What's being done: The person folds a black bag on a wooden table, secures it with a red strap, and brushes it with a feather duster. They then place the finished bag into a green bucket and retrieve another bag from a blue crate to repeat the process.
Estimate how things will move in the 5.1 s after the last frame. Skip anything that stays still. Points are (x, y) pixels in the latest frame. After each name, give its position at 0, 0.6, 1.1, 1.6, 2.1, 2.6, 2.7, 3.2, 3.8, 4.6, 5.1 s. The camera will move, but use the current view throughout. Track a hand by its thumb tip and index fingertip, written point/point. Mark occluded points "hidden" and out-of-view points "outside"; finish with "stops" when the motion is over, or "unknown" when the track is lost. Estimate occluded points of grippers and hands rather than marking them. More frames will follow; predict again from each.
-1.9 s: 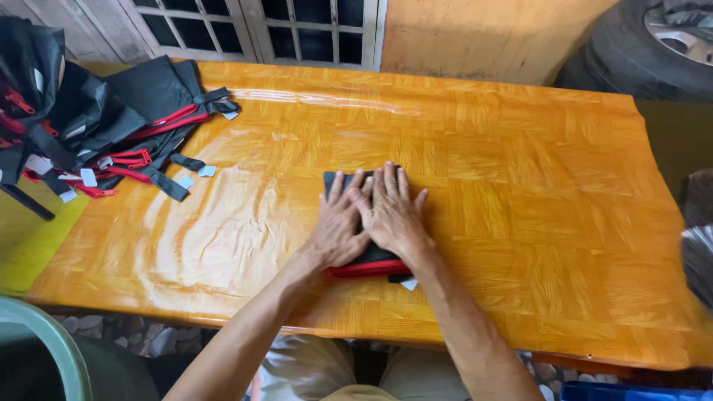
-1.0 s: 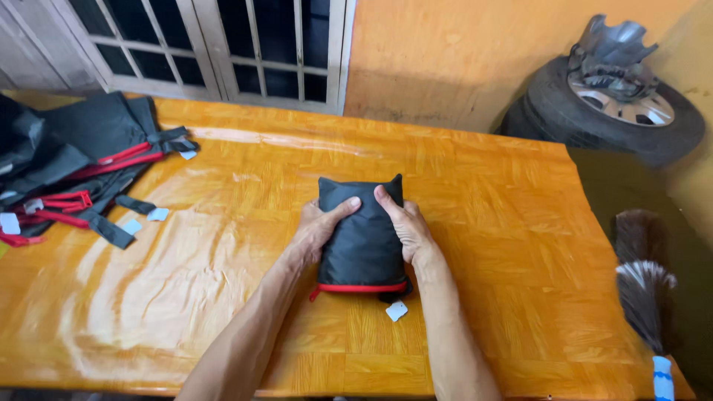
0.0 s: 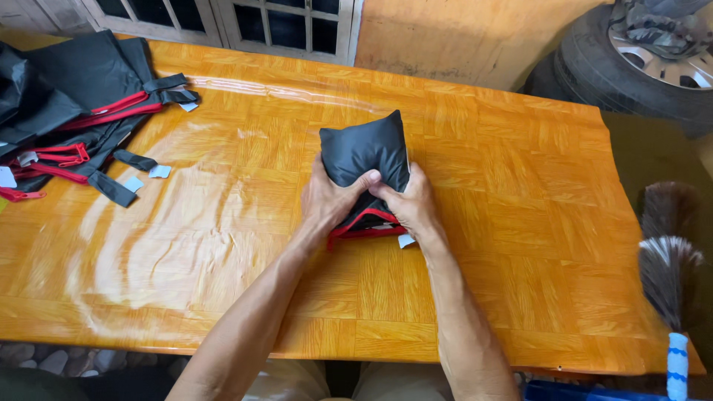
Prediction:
black pouch with red zipper: (365, 176) (366, 173) (373, 206) (368, 214) (371, 190) (371, 197) (371, 199) (374, 201) (371, 199) (368, 212) (384, 205)
left hand: (378, 175)/(327, 160) (380, 178)/(332, 148) (382, 180)/(360, 178) (366, 166)/(354, 178) (380, 185)/(322, 138) (374, 203)/(381, 172) (370, 205)/(379, 173) (381, 194)/(383, 167) (384, 213)/(383, 165) (389, 220)/(382, 172) (402, 199)/(375, 159)
right hand: (368, 192)/(388, 181) (365, 216)/(375, 173) (392, 162)/(391, 171) (401, 160)/(391, 180) (371, 193)/(383, 177) (362, 187)/(380, 162) (359, 189)/(380, 164) (372, 172)/(387, 160) (365, 175)/(386, 159) (369, 188)/(383, 165) (416, 166)/(422, 168)

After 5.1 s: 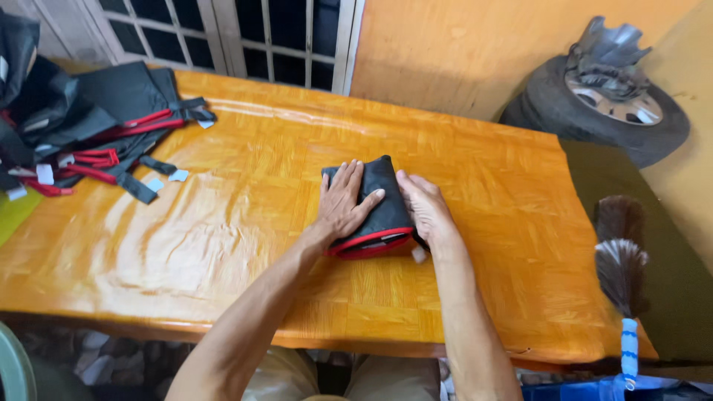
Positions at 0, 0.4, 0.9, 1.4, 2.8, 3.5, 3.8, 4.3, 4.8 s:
black pouch with red zipper: (369, 207) (396, 237) (389, 240) (384, 218) (408, 230) (373, 213) stops
left hand: (383, 199)/(361, 170) (371, 212)/(361, 184) (415, 260)/(391, 211) (408, 251)/(393, 195) (387, 223)/(351, 191) (357, 270)/(366, 256) (367, 271)/(380, 266) (383, 272)/(369, 266) (385, 264)/(366, 263)
right hand: (395, 173)/(401, 179) (390, 213)/(397, 199) (395, 229)/(402, 204) (391, 209)/(398, 185) (415, 233)/(480, 206) (392, 263)/(390, 245) (374, 283)/(379, 274) (391, 283)/(393, 279) (389, 280)/(390, 278)

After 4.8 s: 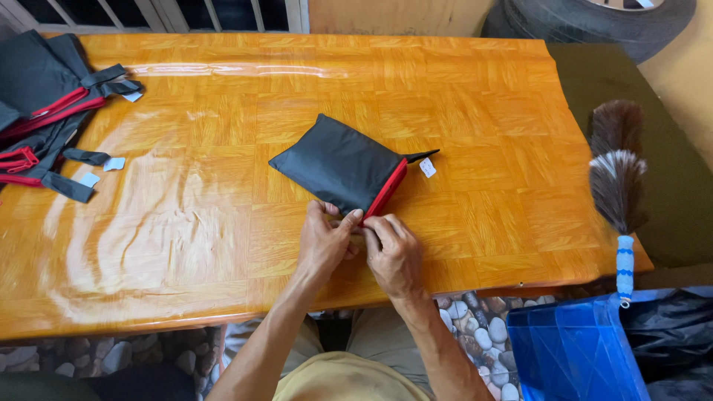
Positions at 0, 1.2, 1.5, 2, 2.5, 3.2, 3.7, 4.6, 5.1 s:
black pouch with red zipper: (341, 165) (338, 171) (341, 174) (343, 179) (336, 187) (330, 189) (347, 188) (352, 198) (343, 174)
left hand: (358, 217)/(339, 219) (351, 227)/(333, 222) (348, 231)/(333, 227) (335, 239)/(326, 233) (334, 186)/(322, 153) (335, 179)/(318, 152) (338, 174)/(309, 146) (366, 209)/(351, 170) (348, 190)/(292, 190)
right hand: (365, 234)/(365, 232) (372, 227)/(376, 228) (387, 215)/(392, 216) (415, 206)/(421, 206) (361, 161)/(357, 141) (316, 153)/(333, 141) (347, 169)/(380, 146) (356, 193)/(367, 162) (532, 174)/(559, 158)

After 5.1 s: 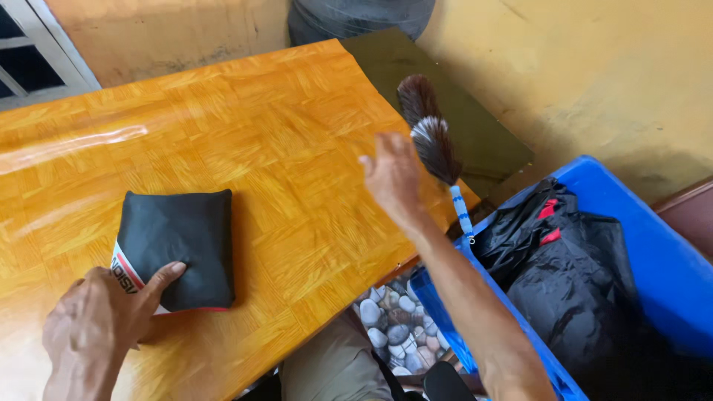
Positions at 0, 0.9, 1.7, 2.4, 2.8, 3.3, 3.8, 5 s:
black pouch with red zipper: (175, 252) (168, 255) (174, 253) (154, 218) (129, 224) (134, 199) (145, 201) (122, 197)
feather duster with blue handle: (432, 138) (195, 201) (211, 280) (189, 229) (128, 266) (167, 192) (218, 143) (231, 183)
left hand: (186, 269)/(116, 300) (156, 297)/(119, 258) (124, 262)/(111, 245) (107, 276)/(119, 258) (131, 273)/(151, 270) (138, 239)/(60, 228) (167, 241)/(90, 215) (78, 227)/(93, 226)
right hand: (363, 171)/(378, 150) (272, 245)/(243, 224) (304, 292)/(273, 273) (271, 271)/(260, 241) (236, 286)/(200, 262) (258, 230)/(239, 208) (288, 195)/(264, 176) (288, 217)/(275, 196)

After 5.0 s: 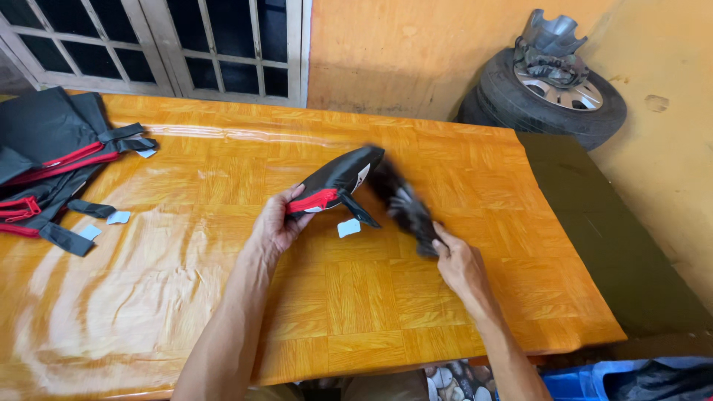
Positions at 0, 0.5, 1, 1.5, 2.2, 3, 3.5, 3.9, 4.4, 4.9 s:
black pouch with red zipper: (334, 183) (356, 198) (360, 199) (354, 252) (346, 248) (360, 264) (352, 262) (349, 259) (282, 262) outside
feather duster with blue handle: (405, 205) (376, 239) (426, 198) (529, 221) (536, 229) stops
left hand: (304, 190)/(307, 194) (329, 210)/(323, 205) (337, 228)/(332, 192) (322, 244)/(321, 221) (392, 291)/(375, 222) (360, 244)/(346, 211) (367, 255)/(347, 216) (338, 261)/(313, 258) (234, 301)/(240, 306) outside
right hand: (436, 251)/(432, 230) (432, 306)/(425, 266) (491, 263)/(477, 235) (553, 271)/(555, 253) (361, 210)/(361, 188) (360, 256)/(368, 228) (351, 248)/(370, 219) (364, 263)/(392, 254) (324, 247)/(331, 240) outside

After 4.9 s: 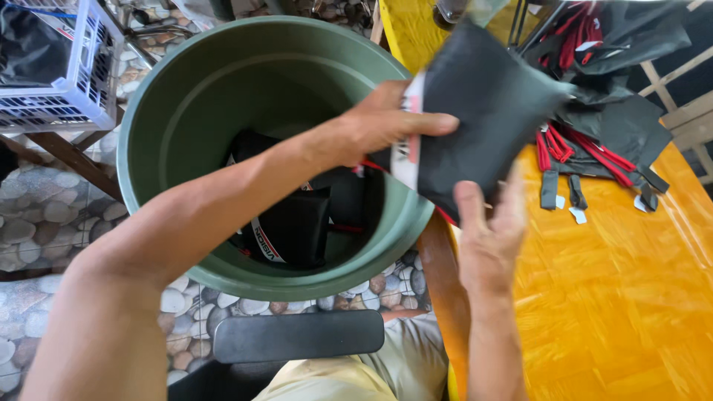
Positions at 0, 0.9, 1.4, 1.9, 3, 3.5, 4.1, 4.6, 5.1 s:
black pouch with red zipper: (474, 120) (313, 145) hidden hidden hidden hidden hidden hidden hidden
left hand: (453, 132)/(455, 116) (321, 142)/(294, 130) (402, 158)/(370, 153) unknown
right hand: (468, 191)/(503, 159) (377, 198)/(389, 183) (419, 293)/(442, 257) outside outside unknown

